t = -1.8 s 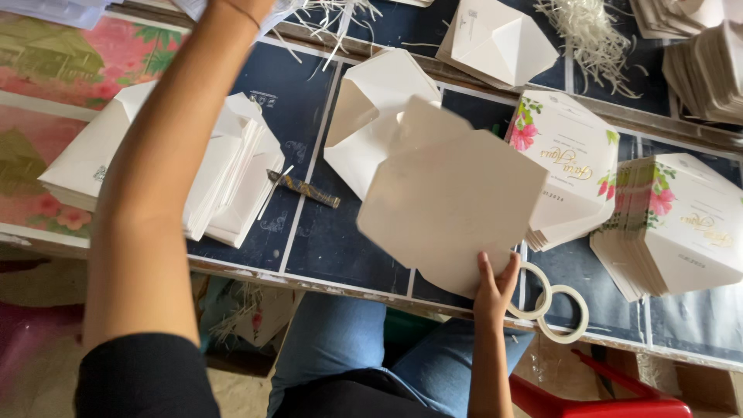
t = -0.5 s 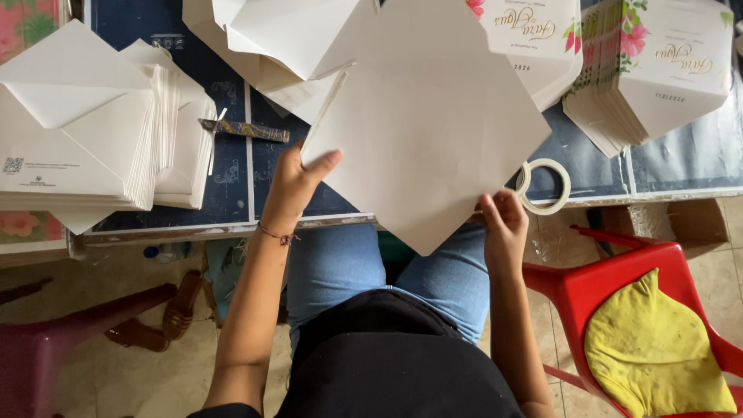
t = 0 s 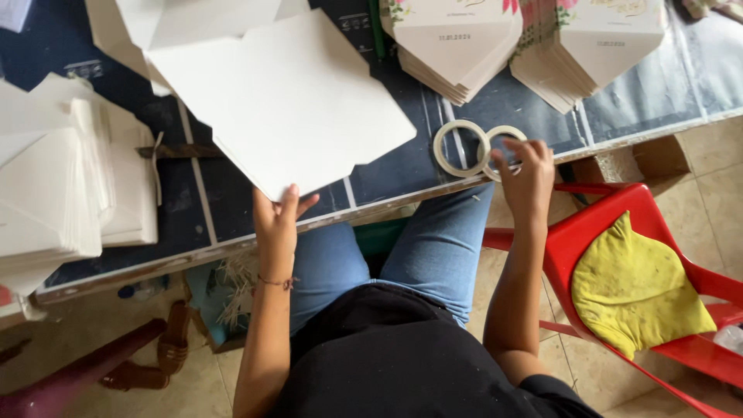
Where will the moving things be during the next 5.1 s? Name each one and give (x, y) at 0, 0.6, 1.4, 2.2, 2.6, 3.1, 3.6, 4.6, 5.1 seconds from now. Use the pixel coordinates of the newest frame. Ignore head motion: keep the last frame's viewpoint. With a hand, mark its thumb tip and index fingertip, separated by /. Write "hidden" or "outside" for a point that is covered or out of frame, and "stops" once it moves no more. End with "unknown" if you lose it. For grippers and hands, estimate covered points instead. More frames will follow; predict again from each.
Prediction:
white envelope blank: (282, 102) (298, 131) stops
roll of thin white tape: (506, 153) (495, 111) (368, 196) (365, 229) (370, 224) (358, 234) (367, 241) (370, 219) (367, 219)
left hand: (292, 180)/(269, 162) (341, 201)/(335, 186) (344, 195)/(340, 186) (362, 232)/(364, 230) (356, 225)/(355, 222) (346, 233)/(345, 230) (367, 242)/(364, 241) (368, 243)/(364, 226) (365, 241)/(360, 217)
right hand: (491, 153)/(505, 141) (517, 138)/(506, 136) (427, 193)/(410, 194) (380, 240)/(383, 234) (393, 232)/(397, 234) (382, 239)/(386, 239) (389, 247)/(392, 245) (378, 249)/(383, 233) (379, 246)/(384, 234)

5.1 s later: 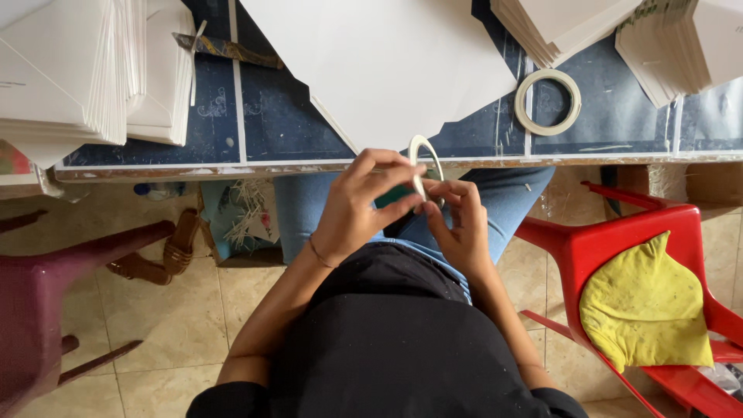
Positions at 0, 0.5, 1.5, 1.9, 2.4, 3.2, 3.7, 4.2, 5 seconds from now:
roll of thin white tape: (425, 172) (424, 172) (478, 185) (478, 192) (444, 160) (484, 139) (482, 137) (504, 139) (521, 171)
left hand: (418, 195)/(420, 168) (412, 188)/(414, 169) (447, 197)/(449, 193) (409, 165)/(407, 154) (368, 160)/(361, 151) (379, 161)/(364, 153) (386, 157)/(375, 149) (432, 133)/(423, 118) (462, 143)/(459, 124)
right hand: (426, 204)/(434, 192) (424, 201)/(434, 186) (439, 183)/(452, 138) (423, 158)/(432, 160) (391, 155)/(402, 152) (435, 127)/(446, 124) (438, 127)/(449, 125) (459, 124)/(461, 118) (479, 134)/(479, 133)

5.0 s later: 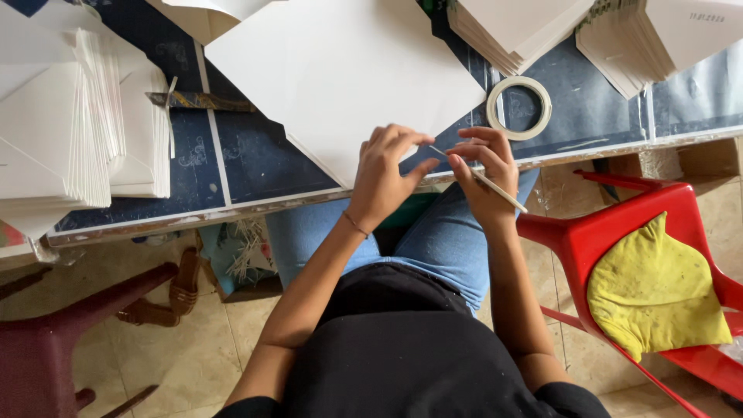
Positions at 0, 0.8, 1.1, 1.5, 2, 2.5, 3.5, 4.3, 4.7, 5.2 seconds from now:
white envelope blank: (345, 79) (345, 79) (345, 79) (345, 76) (384, 124) (389, 101) (365, 138) (363, 113) stops
roll of thin white tape: (493, 188) (478, 186) (432, 211) (539, 111) (580, 98) stops
roll of thin white tape: (519, 108) (519, 108) (519, 108) (519, 108) (571, 91) stops
left hand: (438, 163)/(432, 144) (431, 193)/(445, 208) (415, 201)/(424, 185) (335, 132)/(324, 92) (404, 187)/(380, 168) (384, 124)/(397, 96) (360, 168)/(366, 137) (365, 141)/(363, 107) stops
right hand: (451, 154)/(451, 152) (517, 145)/(463, 120) (398, 270)/(378, 239) (506, 113)/(509, 111) (555, 113)/(579, 92) (368, 183)/(376, 178) (552, 126)/(550, 132) (453, 167)/(459, 167) (456, 166)/(462, 173) (456, 173)/(460, 168)

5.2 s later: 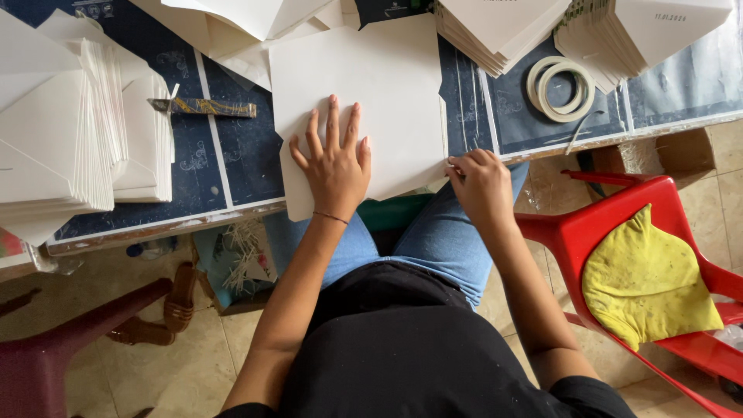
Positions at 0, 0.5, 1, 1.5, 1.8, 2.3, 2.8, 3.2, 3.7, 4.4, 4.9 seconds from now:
white envelope blank: (360, 110) (359, 112) (355, 114) (353, 109) (354, 109) (351, 108) (349, 106) (346, 106) (360, 121) (353, 141) (355, 139)
left hand: (364, 140)/(358, 107) (363, 144)/(354, 112) (321, 246)/(306, 160) (347, 193)/(341, 186) (355, 165)/(338, 151) (341, 160)/(326, 145) (378, 207)/(360, 170) (360, 205)/(321, 166) (370, 183)/(367, 155) (347, 175)/(351, 75) (350, 178)/(349, 77)
right hand: (449, 169)/(453, 164) (499, 122)/(498, 121) (464, 125)/(467, 104) (375, 195)/(370, 191) (374, 169)/(391, 136) (376, 170)/(377, 141) (364, 191)/(363, 176) (388, 203)/(386, 177) (386, 60)/(421, 15) (345, 147)/(343, 98) (344, 136)/(352, 83)

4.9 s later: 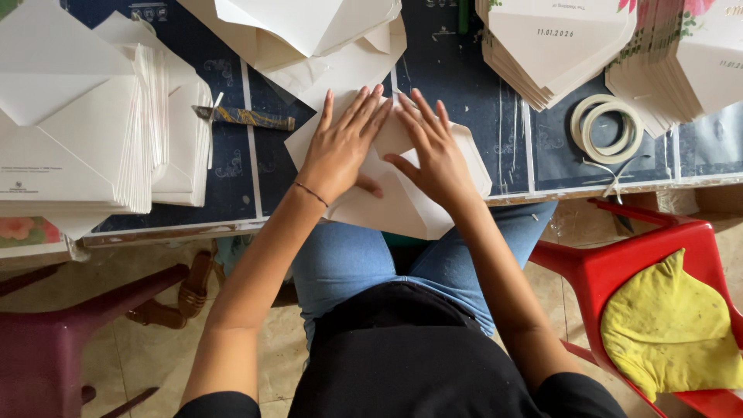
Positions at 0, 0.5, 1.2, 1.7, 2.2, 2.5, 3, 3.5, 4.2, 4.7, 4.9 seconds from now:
left hand: (379, 200)/(391, 102) (384, 200)/(385, 89) (377, 204)/(413, 101) (387, 209)/(419, 124) (387, 208)/(417, 128) (388, 208)/(417, 125) (428, 166)/(415, 115) (422, 162)/(416, 116) (419, 160)/(408, 114) (430, 178)/(405, 115) (422, 213)/(427, 135)
right hand: (379, 159)/(393, 109) (424, 87)/(438, 77) (418, 148)/(423, 116) (454, 148)/(464, 117) (412, 167)/(430, 131) (414, 159)/(433, 124) (421, 152)/(435, 118) (425, 142)/(434, 110) (489, 137)/(502, 108) (482, 164)/(503, 160) (510, 164)/(493, 164)

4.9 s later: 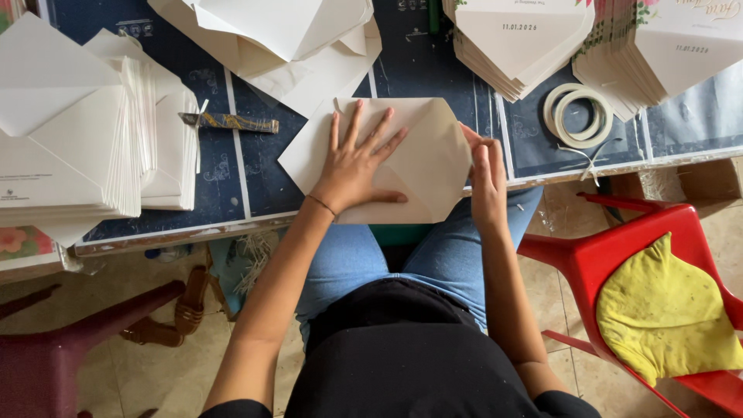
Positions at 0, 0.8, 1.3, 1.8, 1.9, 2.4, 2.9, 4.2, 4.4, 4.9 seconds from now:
white envelope blank: (378, 160) (374, 155) (375, 154) (374, 129) (374, 128) (373, 130) (379, 179) (2, 145) (8, 151) (20, 154)
partly folded white envelope: (281, 21) (281, 21) (281, 21) (281, 21) (281, 21) (281, 21) (281, 21) outside outside (332, 123)
left hand: (406, 206)/(406, 131) (397, 176)/(417, 118) (422, 190)/(417, 127) (419, 155)/(413, 98) (419, 155)/(412, 98) (415, 146)/(413, 100) (385, 188)/(384, 158) outside (45, 140)/outside (367, 184)/(355, 129)
right hand: (484, 149)/(469, 152) (393, 152)/(407, 124) (434, 156)/(428, 129) (437, 127)/(418, 102) (442, 154)/(422, 130) (461, 219)/(446, 201) (412, 181)/(440, 124) (361, 21)/(368, 29) (364, 12)/(373, 19) (440, 151)/(459, 135)

